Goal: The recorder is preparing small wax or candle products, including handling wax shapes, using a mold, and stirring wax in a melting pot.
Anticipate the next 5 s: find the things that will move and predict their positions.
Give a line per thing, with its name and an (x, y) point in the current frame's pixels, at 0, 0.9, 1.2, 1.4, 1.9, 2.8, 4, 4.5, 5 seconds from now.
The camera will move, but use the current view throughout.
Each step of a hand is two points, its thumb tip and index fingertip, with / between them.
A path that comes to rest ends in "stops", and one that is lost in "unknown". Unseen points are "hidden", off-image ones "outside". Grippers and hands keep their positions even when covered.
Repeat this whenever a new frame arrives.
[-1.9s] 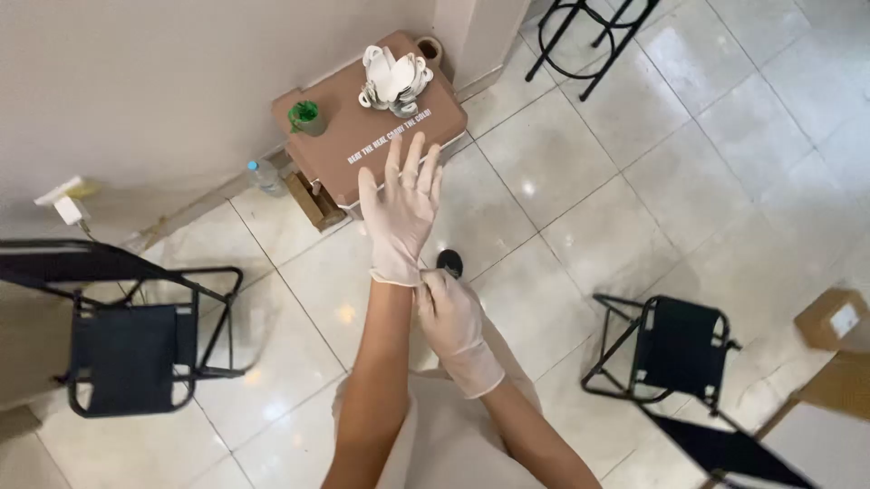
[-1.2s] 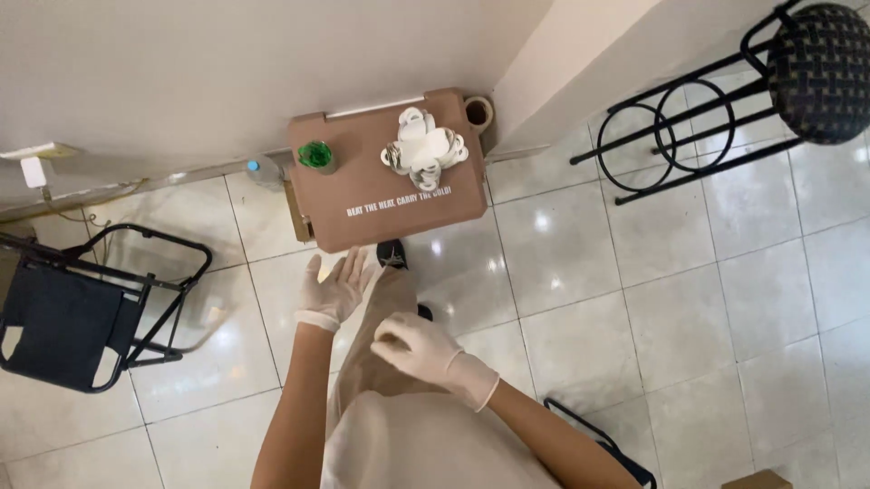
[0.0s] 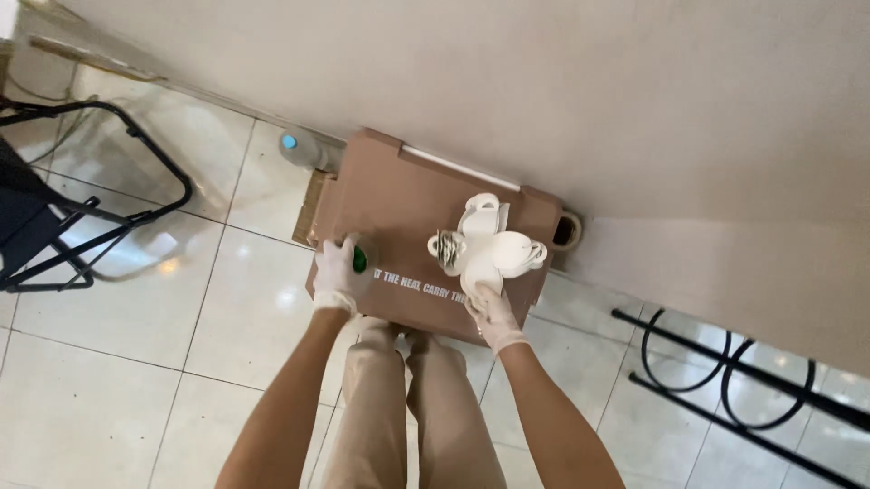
ribbed clear glass: (359, 257) outside hidden hidden hidden hidden hidden hidden hidden
bunch of green ribbons: (357, 258) outside hidden hidden hidden hidden hidden hidden hidden
stack of petal-shaped box blanks: (485, 250) outside outside outside hidden hidden hidden hidden hidden
left hand: (369, 271)/(357, 239) outside unknown
right hand: (480, 285)/(482, 277) outside outside outside unknown

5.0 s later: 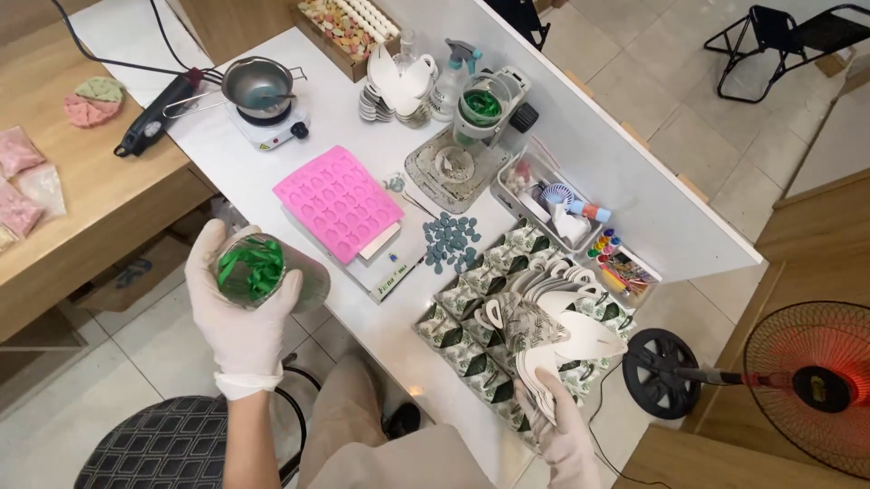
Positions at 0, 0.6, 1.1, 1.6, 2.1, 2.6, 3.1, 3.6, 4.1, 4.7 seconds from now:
ribbed clear glass: (269, 274) (198, 101) (260, 49) (338, 113) (334, 182) (332, 173) (323, 162) (332, 176) (335, 183) (333, 171)
bunch of green ribbons: (252, 269) (178, 76) (252, 22) (339, 95) (334, 159) (323, 147) (329, 197) (330, 157) (422, 49) outside
stack of petal-shaped box blanks: (555, 333) (415, 158) (423, 159) (443, 145) stops
left hand: (303, 276)/(219, 229) (215, 93)/(157, 13) (273, 37)/outside (351, 106)/(345, 47) (342, 183)/(339, 117) (305, 146)/(310, 79) (285, 125)/(306, 91) (302, 165)/(323, 104) (316, 175)/(339, 113) (325, 145)/(350, 96)
right hand: (546, 379)/(536, 374) (423, 196)/(425, 200) (428, 199)/(435, 209) (447, 171)/(451, 194) (321, 167)/(349, 131) (324, 168)/(342, 142) (339, 200)/(351, 189) (334, 158)/(336, 137) (427, 41)/(404, 43) outside

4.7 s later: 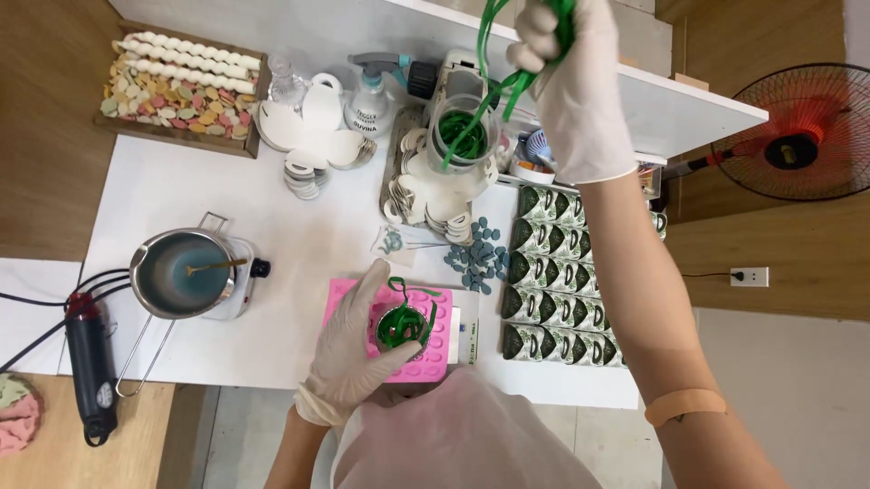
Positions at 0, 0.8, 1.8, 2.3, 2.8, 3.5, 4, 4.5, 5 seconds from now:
bunch of green ribbons: (541, 34) (454, 136) (467, 126) (466, 128) (446, 133) (454, 135) stops
left hand: (416, 350)/(379, 263) (400, 281)/(360, 213) (436, 101)/(438, 90) (448, 100)/(474, 84) (314, 249)/(319, 225) (390, 363)/(370, 278) (410, 350)/(388, 295) (403, 360)/(389, 294) (410, 357)/(395, 297)
right hand: outside/(562, 18) (467, 123)/(459, 123) (526, 109)/(504, 76) (492, 123)/(493, 112) (463, 144)/(446, 137) (451, 297)/(423, 266) (426, 325)/(416, 312) (403, 358)/(400, 327) (421, 381)/(409, 343)

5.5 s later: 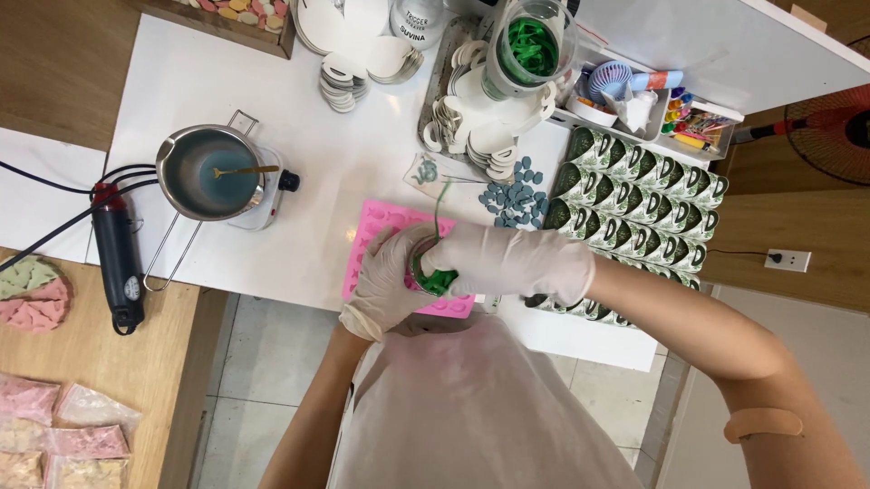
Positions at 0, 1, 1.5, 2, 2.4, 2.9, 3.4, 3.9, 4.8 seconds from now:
ribbed clear glass: (434, 268) (441, 265) (446, 265) (453, 266) (459, 272) (448, 270) (435, 247) (405, 80) (416, 143)
bunch of green ribbons: (530, 48) (551, 34) (516, 53) (536, 49) (529, 57) (542, 56) stops
stack of petal-shaped box blanks: (352, 48) (352, 48) (352, 48) (352, 48) (352, 48) (352, 48) (364, 45) (369, 54) (373, 83)
left hand: (444, 292)/(431, 232) (448, 302)/(423, 217) (453, 306)/(427, 215) (442, 309)/(423, 228) (444, 322)/(411, 255) (307, 76)/(268, 23) (324, 16)/outside (320, 29)/(304, 11) (328, 41)/(333, 34)
right hand: (455, 297)/(434, 278) (576, 16)/(577, 4) (530, 77)/(528, 69) (603, 61)/(551, 32) (563, 49)/(535, 48) (452, 347)/(429, 242) (422, 280)/(428, 220) (391, 115)/(391, 25) (406, 173)/(412, 109)

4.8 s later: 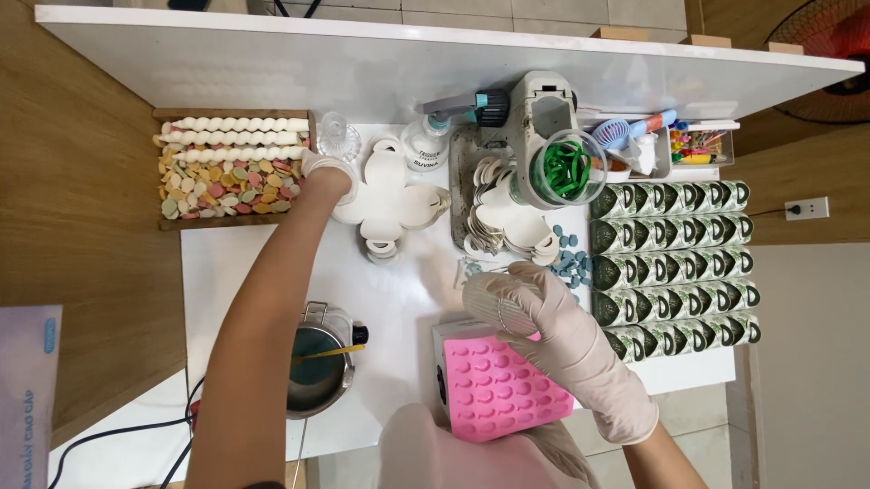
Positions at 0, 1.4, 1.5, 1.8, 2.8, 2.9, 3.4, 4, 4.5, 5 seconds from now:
ribbed clear glass: (500, 302) hidden hidden (385, 127) stops
stack of petal-shaped box blanks: (508, 215) (508, 215) (508, 215) (508, 215) (508, 215) (508, 215) (505, 201) (500, 193) (592, 234) (545, 359)
stack of petal-shaped box blanks: (389, 201) (378, 217) (379, 216) (382, 219) (379, 192) (384, 196) (390, 216) stops
pink silicone mold: (506, 384) (506, 384) (506, 384) (506, 384) (506, 384) (506, 384) (506, 384) (536, 386) (556, 395) (692, 467)
left hand: (340, 181)/(340, 171) (367, 253)/(341, 226) (357, 244)/(341, 222) (352, 242)/(343, 217) (360, 225)/(348, 200) (376, 249)/(353, 199) (506, 407)/(470, 352) (494, 390)/(452, 369) (516, 393)/(477, 369) (519, 406)/(470, 353)
right hand: (507, 340)/(499, 286) (379, 165)/(370, 125) (382, 153)/(372, 121) (373, 120)/(371, 110) (613, 367)/(640, 341) (617, 359)/(641, 331) (548, 234)/(561, 238) (530, 226)/(538, 236) (628, 280)/(616, 270) (618, 424)/(601, 390)

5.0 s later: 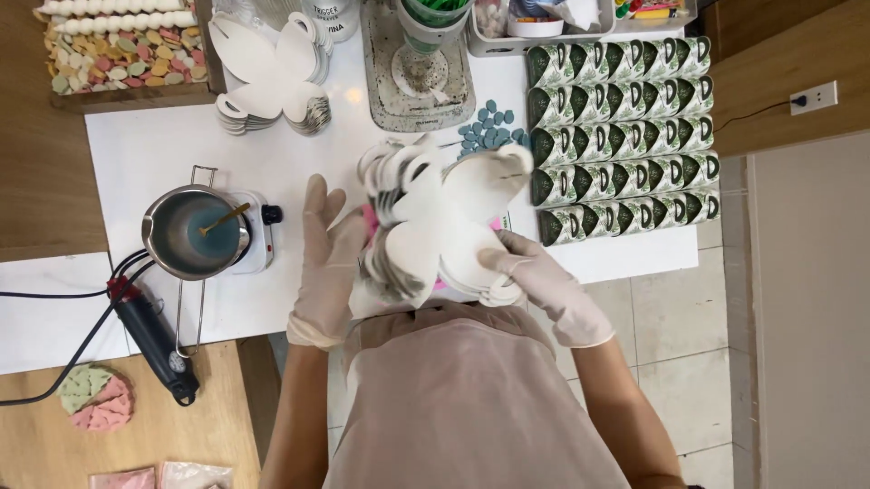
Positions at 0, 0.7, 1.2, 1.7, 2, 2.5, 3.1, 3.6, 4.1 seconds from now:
stack of petal-shaped box blanks: (442, 220) (417, 245) (420, 247) (443, 250) (438, 259) (361, 365) (360, 285) (335, 263) (361, 270)
left hand: (346, 217)/(314, 182) (387, 256)/(332, 214) (404, 271)/(384, 247) (422, 247)/(418, 223) (425, 234)/(436, 211) (321, 317)/(286, 307) (254, 263)/(310, 213) (194, 322)/(211, 201) (237, 260)/(286, 229)
right hand: (483, 255)/(485, 236) (427, 231)/(423, 190) (412, 251)/(386, 201) (480, 234)/(504, 164) (477, 231)/(504, 165) (409, 344)/(377, 279) (425, 239)/(434, 216) (405, 265)/(424, 250) (407, 261)/(429, 257)

